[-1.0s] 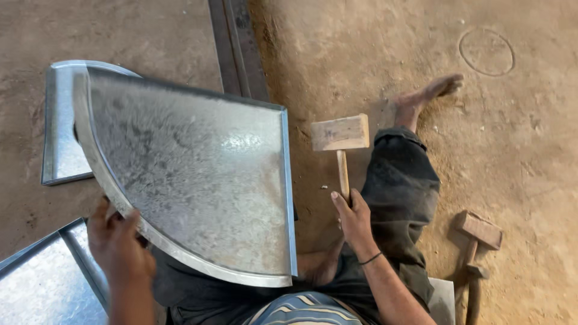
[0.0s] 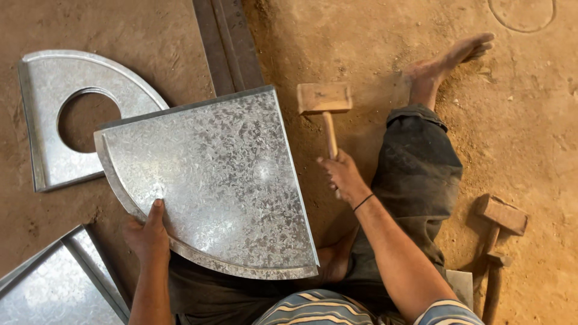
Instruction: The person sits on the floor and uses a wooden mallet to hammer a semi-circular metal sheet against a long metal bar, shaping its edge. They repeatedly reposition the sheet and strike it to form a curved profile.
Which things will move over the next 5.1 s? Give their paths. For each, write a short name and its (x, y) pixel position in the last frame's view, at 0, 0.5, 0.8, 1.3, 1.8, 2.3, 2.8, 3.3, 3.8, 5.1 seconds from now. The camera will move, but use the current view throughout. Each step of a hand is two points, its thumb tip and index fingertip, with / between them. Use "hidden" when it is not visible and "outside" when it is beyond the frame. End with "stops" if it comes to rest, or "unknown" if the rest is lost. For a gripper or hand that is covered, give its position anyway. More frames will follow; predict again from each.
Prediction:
quarter-circle galvanized metal sheet: (217, 179) (216, 178) (216, 174) (207, 164) (206, 164) (207, 161) (247, 168) (233, 162) (225, 159) (222, 167)
light wooden mallet: (328, 115) (349, 124) (349, 134) (383, 162) (345, 206) (423, 211) (378, 216) (406, 214) (430, 220) (428, 211)
left hand: (161, 193)/(153, 201) (157, 193)/(148, 202) (156, 189)/(143, 188) (155, 187)/(141, 185) (140, 188)/(146, 183) (138, 194)/(136, 196) (233, 226)/(226, 211) (163, 217)/(155, 221) (153, 218)/(147, 223) (154, 225)/(146, 235)
right hand: (319, 156)/(327, 156) (321, 166)/(330, 170) (326, 183)/(335, 184) (353, 211)/(363, 216) (350, 251)/(359, 248) (380, 271)/(389, 276) (365, 270)/(375, 276) (397, 274)/(403, 278) (393, 281)/(399, 286) (388, 268)/(395, 272)

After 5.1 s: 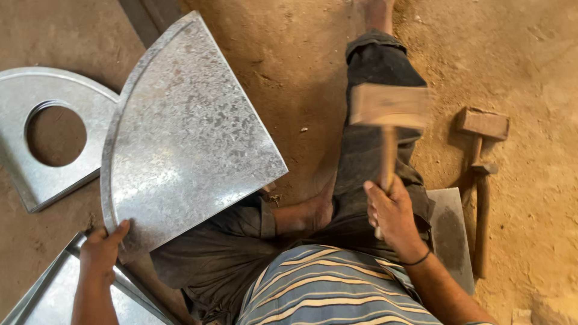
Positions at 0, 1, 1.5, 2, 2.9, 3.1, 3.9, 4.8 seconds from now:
quarter-circle galvanized metal sheet: (183, 140) (188, 156) (203, 172) (206, 177) (215, 179) (218, 180) (197, 170) (181, 167)
light wooden mallet: (389, 129) (340, 111) (326, 101) (304, 93) (281, 70) (284, 75) (344, 96) (362, 141)
left hand: (129, 207)/(126, 219) (139, 209)/(123, 222) (152, 224)/(134, 236) (157, 228)/(136, 243) (165, 231)/(145, 240) (165, 231)/(147, 245) (146, 227)/(138, 241) (131, 226)/(127, 235)
right hand: (362, 194)/(370, 197) (326, 172)/(338, 173) (322, 158)/(333, 161) (309, 143)/(319, 141) (291, 121)/(297, 117) (295, 123)/(304, 121) (329, 160)/(338, 160) (357, 207)/(367, 205)

